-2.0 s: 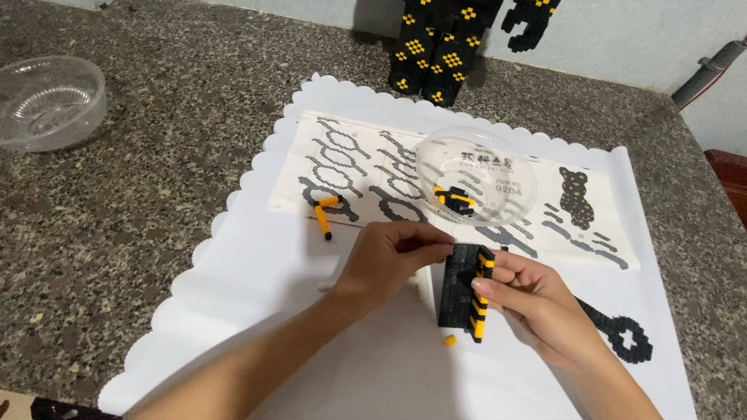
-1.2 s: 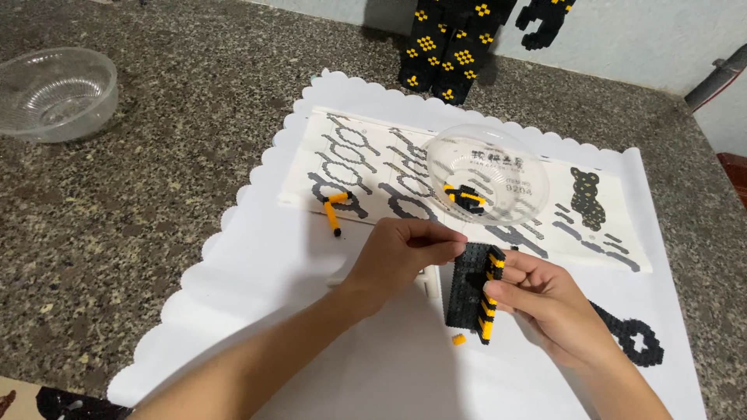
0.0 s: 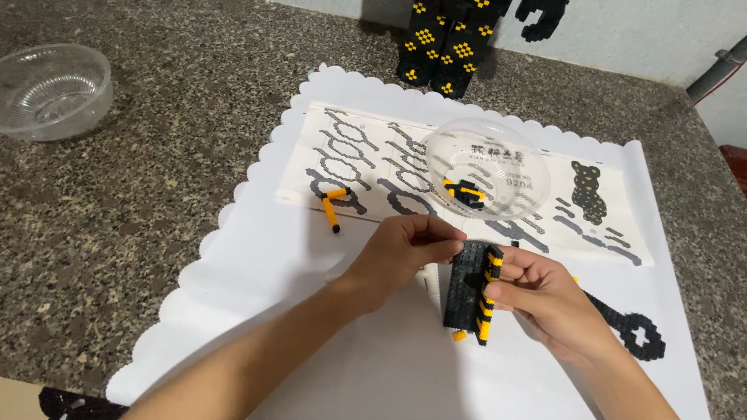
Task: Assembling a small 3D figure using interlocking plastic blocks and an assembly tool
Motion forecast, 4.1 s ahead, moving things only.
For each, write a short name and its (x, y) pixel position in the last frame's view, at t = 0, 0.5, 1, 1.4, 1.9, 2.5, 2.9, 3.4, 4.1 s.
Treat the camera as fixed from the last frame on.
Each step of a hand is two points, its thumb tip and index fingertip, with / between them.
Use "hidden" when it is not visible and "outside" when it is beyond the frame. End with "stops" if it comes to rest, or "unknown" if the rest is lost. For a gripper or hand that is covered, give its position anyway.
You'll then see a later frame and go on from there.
right hand: (486, 288)/(470, 258) (484, 288)/(471, 259) (481, 285)/(469, 260) (480, 289)/(468, 256) (482, 286)/(471, 258) (485, 287)/(474, 264) (484, 286)/(477, 270) stops

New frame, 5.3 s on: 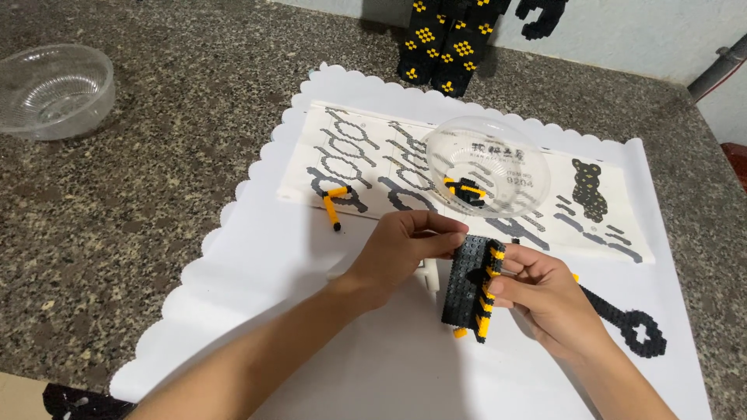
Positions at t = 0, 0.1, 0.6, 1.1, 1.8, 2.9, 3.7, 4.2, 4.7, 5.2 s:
black block nameplate with yellow letters: (472, 286) (473, 286) (471, 286) (475, 286) (472, 285) (497, 278) (496, 286) (489, 281) (483, 284) (475, 287)
white plastic assembly tool: (423, 271) (423, 271) (423, 271) (423, 271) (423, 271) (428, 272) (470, 264) (453, 245) (435, 249) hidden
left hand: (462, 238)/(466, 231) (461, 239)/(467, 231) (461, 240)/(464, 232) (461, 237)/(465, 227) (463, 237)/(467, 229) (425, 270)/(427, 249) (455, 267)/(462, 272) (445, 246)/(437, 254) (427, 249)/(425, 241) (476, 301)/(473, 269)
right hand: (487, 285)/(477, 263) (486, 284)/(477, 263) (484, 285)/(474, 262) (490, 283)/(479, 266) (488, 283)/(476, 258) (501, 252)/(495, 241) (500, 263)/(483, 259) (506, 281)/(477, 252) (528, 262)/(503, 232) (510, 270)/(495, 235)

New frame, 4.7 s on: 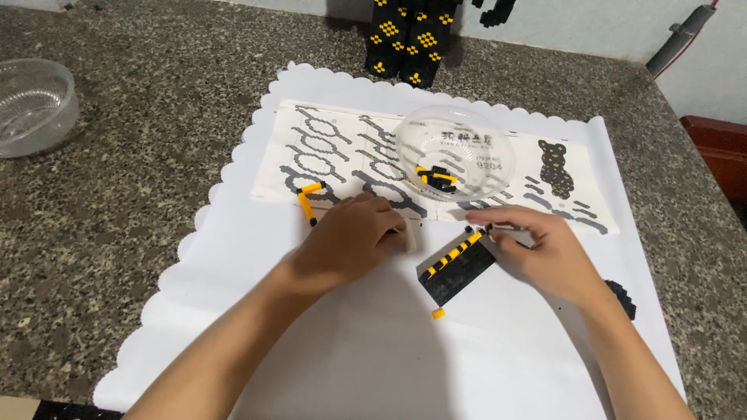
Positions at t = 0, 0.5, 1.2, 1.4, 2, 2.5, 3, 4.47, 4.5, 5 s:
black block nameplate with yellow letters: (458, 267) (451, 270) (445, 268) (445, 268) (438, 257) (435, 261) (437, 244) (447, 251) stops
white plastic assembly tool: (409, 237) hidden hidden hidden hidden hidden (319, 243) stops
left hand: (402, 238)/(400, 231) (448, 283)/(446, 253) (434, 310)/(438, 255) (428, 310)/(430, 265) (403, 260)/(426, 238) (404, 261)/(424, 236) (420, 254)/(428, 232) (418, 259)/(428, 234) (418, 260)/(429, 234) (379, 221)/(391, 207)
right hand: (498, 242)/(473, 215) (482, 252)/(466, 219) (471, 255)/(451, 222) (471, 256)/(452, 219) (466, 248)/(454, 221) (463, 253)/(453, 222) (454, 264)/(464, 205) (482, 271)/(464, 226) (483, 272)/(464, 227) (478, 276)/(460, 238)

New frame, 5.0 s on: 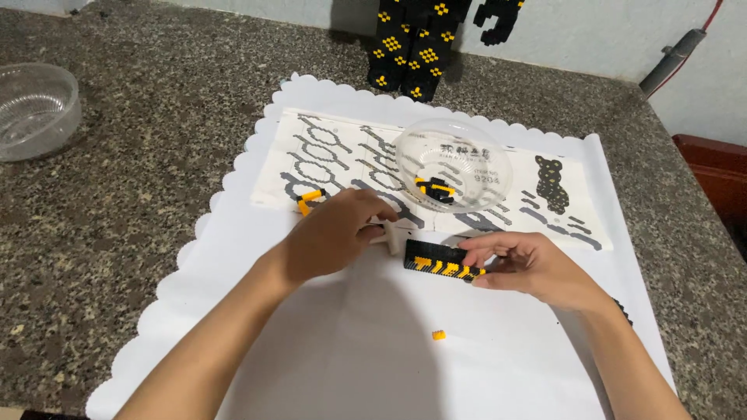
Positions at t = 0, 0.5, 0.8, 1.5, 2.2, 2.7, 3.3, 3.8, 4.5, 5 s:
black block nameplate with yellow letters: (442, 260) (442, 274) (444, 294) stops
black block sword with ring end and yellow guard: (622, 312) (622, 312) (622, 312) (622, 312) (622, 312) (567, 295) (532, 268) (520, 275) (509, 281) (498, 321)
short black block strip: hidden hidden hidden (451, 255) (456, 245) (389, 215) (386, 212) stops
left hand: (379, 231)/(391, 217) (372, 220)/(377, 213) (384, 209)/(386, 204) (437, 247)/(436, 234) (439, 252)/(438, 242) (374, 212)/(385, 211) (421, 242)/(425, 234) (437, 259)/(443, 246) (441, 254)/(446, 233) (447, 247)/(454, 238)
right hand: (477, 287)/(459, 249) (486, 314)/(453, 254) (462, 298)/(446, 241) (451, 268)/(453, 234) (461, 259)/(459, 234) (522, 280)/(530, 262) (487, 269)/(481, 244) (460, 269)/(454, 249) (460, 271)/(461, 240) (457, 273)/(450, 282)

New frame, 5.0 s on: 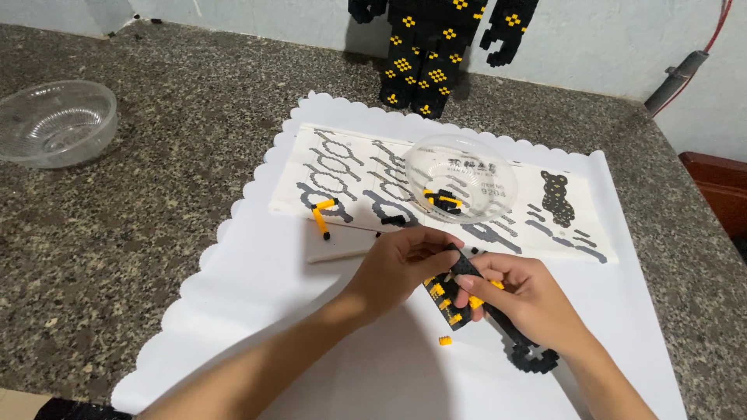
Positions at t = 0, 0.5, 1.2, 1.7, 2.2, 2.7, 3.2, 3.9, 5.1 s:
black block sword with ring end and yellow guard: (495, 312) (499, 288) (504, 287) (523, 283) (528, 286) (523, 214) (533, 237) (492, 299) (497, 303)
left hand: (453, 256)/(460, 248) (452, 264)/(455, 268) (456, 263)/(458, 272) (422, 281)/(436, 281) (436, 289)/(429, 294) (444, 255)/(438, 276) (471, 292)/(463, 309) (437, 243)/(451, 239) (454, 259)/(465, 259)
right hand: (462, 282)/(456, 291) (462, 281)/(455, 295) (472, 285)/(457, 291) (470, 286)/(462, 282) (468, 292)/(460, 283) (548, 231)/(589, 186) (556, 229)/(531, 202) (478, 293)/(450, 302) (485, 301)/(490, 327)

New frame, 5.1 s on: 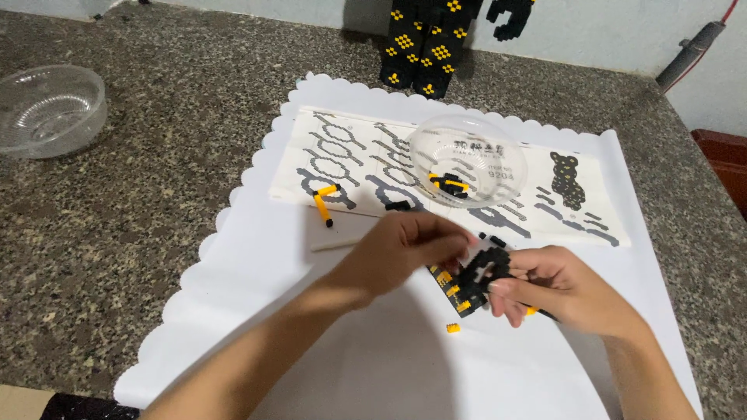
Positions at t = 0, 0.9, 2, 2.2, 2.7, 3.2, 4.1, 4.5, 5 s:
black block nameplate with yellow letters: (458, 289) (444, 268) (450, 283) (450, 283) (450, 283) (450, 283) (460, 259) stops
black block sword with ring end and yellow guard: (508, 288) (581, 290) stops
left hand: (461, 244)/(472, 243) (420, 216)/(431, 208) (457, 263)/(486, 245) (460, 264)/(464, 253) (455, 264)/(458, 258) (448, 267)/(455, 242) (451, 298)/(455, 289) (458, 302)/(453, 300) (460, 302)/(448, 300)
right hand: (494, 286)/(499, 312) (469, 280)/(447, 270) (478, 278)/(463, 243) (482, 272)/(468, 244) (468, 266)/(466, 230) (461, 265)/(464, 231) (455, 312)/(464, 213) (459, 304)/(468, 209) (457, 305)/(461, 215)

